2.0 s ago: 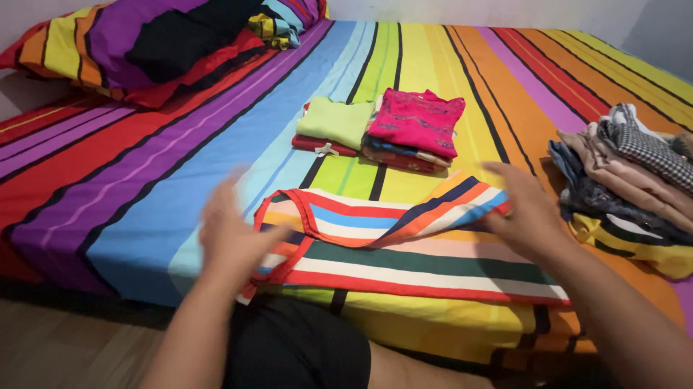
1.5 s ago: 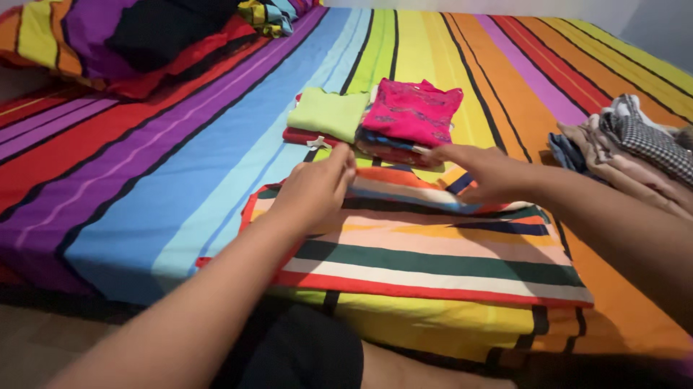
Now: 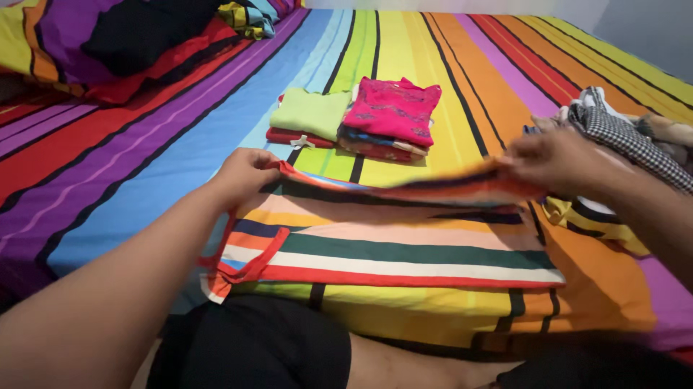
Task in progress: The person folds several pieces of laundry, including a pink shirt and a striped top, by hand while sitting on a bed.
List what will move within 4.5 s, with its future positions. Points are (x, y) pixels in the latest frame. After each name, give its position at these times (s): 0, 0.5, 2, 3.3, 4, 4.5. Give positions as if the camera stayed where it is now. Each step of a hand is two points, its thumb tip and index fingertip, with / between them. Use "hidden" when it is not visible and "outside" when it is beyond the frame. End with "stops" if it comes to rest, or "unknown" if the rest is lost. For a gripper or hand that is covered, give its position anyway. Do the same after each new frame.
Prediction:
left hand: (284, 173)/(287, 171) (296, 187)/(291, 166) (323, 301)/(324, 296) (373, 272)/(367, 231) (314, 260)/(305, 224) (315, 260)/(306, 222)
right hand: (511, 173)/(504, 165) (487, 152)/(486, 130) (561, 312)/(561, 301) (432, 262)/(431, 224) (352, 264)/(357, 226) (451, 254)/(455, 220)

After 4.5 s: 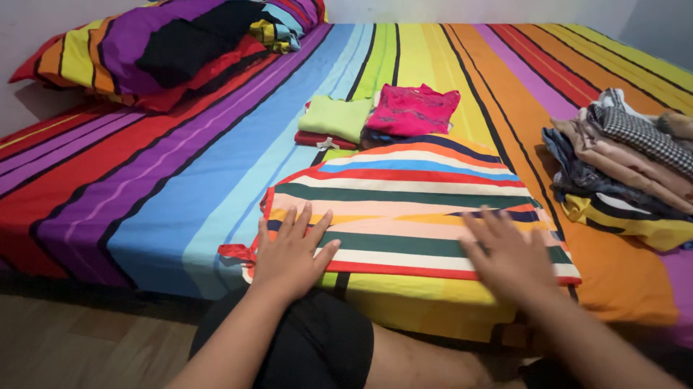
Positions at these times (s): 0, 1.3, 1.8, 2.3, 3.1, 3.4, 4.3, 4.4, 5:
multicolor striped top with red straps: (409, 212) (415, 210) (415, 229) (404, 234) (394, 235) (405, 232) (399, 227) (405, 233) (405, 233)
left hand: (336, 245)/(328, 212) (368, 150)/(357, 145) (332, 189)/(339, 179) (297, 203)/(297, 198) (369, 209)/(367, 187) (312, 208)/(321, 189) (247, 178)/(248, 172) (247, 176)/(247, 166) (435, 230)/(435, 202)
right hand: (463, 242)/(467, 212) (490, 155)/(488, 141) (518, 238)/(509, 218) (525, 280)/(503, 256) (413, 232)/(414, 203) (459, 237)/(457, 208) (498, 238)/(499, 212) (497, 238)/(498, 212) (440, 236)/(444, 211)

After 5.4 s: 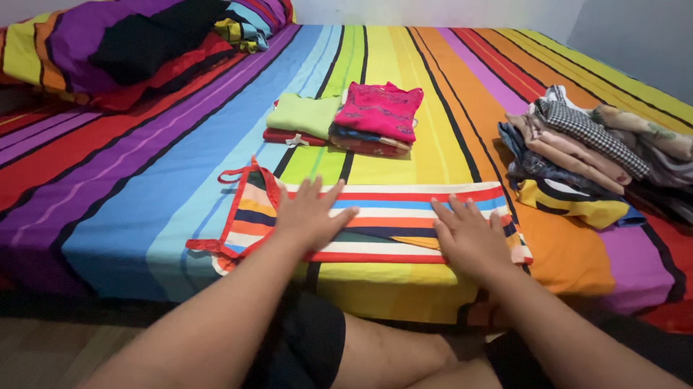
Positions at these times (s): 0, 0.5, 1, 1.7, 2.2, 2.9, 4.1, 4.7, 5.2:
multicolor striped top with red straps: (377, 221) (377, 221) (375, 220) (395, 210) (420, 217) (371, 198) (346, 214) stops
left hand: (355, 211)/(339, 180) (289, 203)/(270, 176) (309, 200)/(295, 168) (371, 245)/(355, 210) (428, 152)/(410, 150) (341, 155)/(365, 164) (290, 187)/(273, 167) (339, 217)/(318, 188) (338, 222)/(322, 189)
right hand: (437, 226)/(435, 200) (478, 226)/(488, 204) (485, 220)/(494, 222) (518, 196)/(526, 158) (492, 155)/(507, 127) (404, 251)/(426, 201) (413, 207)/(410, 186) (390, 153)/(389, 175) (340, 193)/(345, 164)

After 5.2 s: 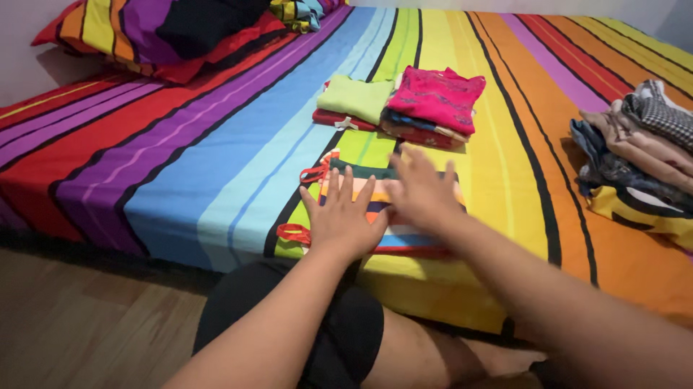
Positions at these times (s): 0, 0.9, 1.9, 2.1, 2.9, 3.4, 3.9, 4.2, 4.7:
multicolor striped top with red straps: (388, 211) (388, 211) (394, 194) (363, 208) (439, 294) (457, 245) (493, 115) (474, 66) (445, 60)
left hand: (384, 214)/(369, 178) (386, 214)/(362, 177) (288, 168)/(334, 208) (266, 161)/(356, 182) (374, 213)/(423, 213) (403, 180)/(431, 180) (375, 210)/(362, 181) (378, 207)/(367, 178) (375, 204)/(363, 174)
right hand: (388, 184)/(396, 155) (434, 209)/(455, 186) (434, 162)/(438, 155) (400, 196)/(400, 180) (528, 247)/(475, 246) (525, 176)/(469, 177) (561, 55)/(535, 39) (541, 11)/(497, 3) (487, 6)/(464, 6)

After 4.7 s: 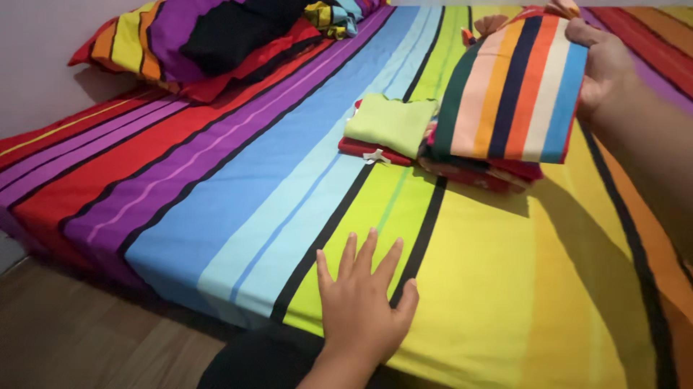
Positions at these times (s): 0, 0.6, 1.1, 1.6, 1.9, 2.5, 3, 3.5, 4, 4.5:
multicolor striped top with red straps: (512, 91) (499, 109) (493, 123) (494, 127) (489, 121) (489, 121) (491, 131) (495, 126) (493, 105) (484, 127)
left hand: (410, 285)/(397, 242) (410, 283)/(399, 239) (410, 285)/(400, 241) (407, 286)/(397, 244) (409, 287)/(396, 243) (409, 287)/(398, 242) (427, 237)/(414, 208) (471, 83)/(456, 96) (460, 66)/(460, 57) (474, 75)/(468, 69)
right hand: (575, 18)/(540, 17) (537, 66)/(522, 56) (509, 104)/(518, 105) (510, 124)/(541, 109) (491, 111)/(526, 77) (451, 137)/(465, 117) (536, 141)/(554, 132) (531, 95)/(536, 105) (519, 70)/(527, 51) (544, 100)/(532, 103)

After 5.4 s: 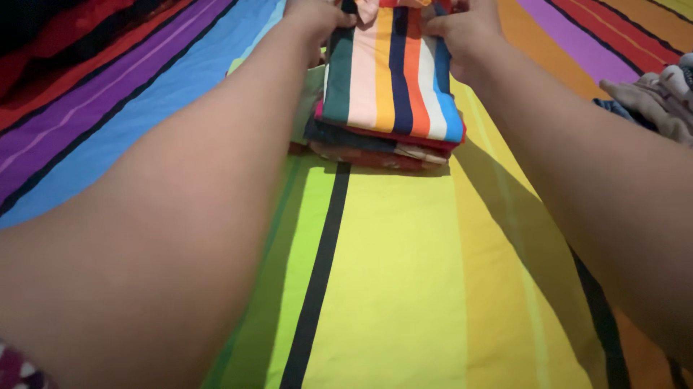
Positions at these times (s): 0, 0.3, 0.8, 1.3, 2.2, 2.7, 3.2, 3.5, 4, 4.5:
multicolor striped top with red straps: (390, 73) (392, 83) (395, 92) (385, 109) stops
left hand: (357, 22)/(347, 9) (360, 20)/outside (379, 110)/(368, 102) (392, 96)/(369, 48) (420, 149)/(363, 102) (398, 158)/(364, 100) (315, 317)/(285, 254) (304, 363)/(273, 288) (311, 373)/(276, 298) (296, 378)/(262, 307)
right hand: (421, 25)/(430, 4) (420, 53)/(443, 35) (424, 110)/(430, 120) (364, 59)/(363, 33) (368, 82)/(369, 54) (408, 192)/(415, 132) (527, 312)/(526, 264) (547, 341)/(545, 285) (578, 368)/(573, 303) (576, 374)/(573, 309)

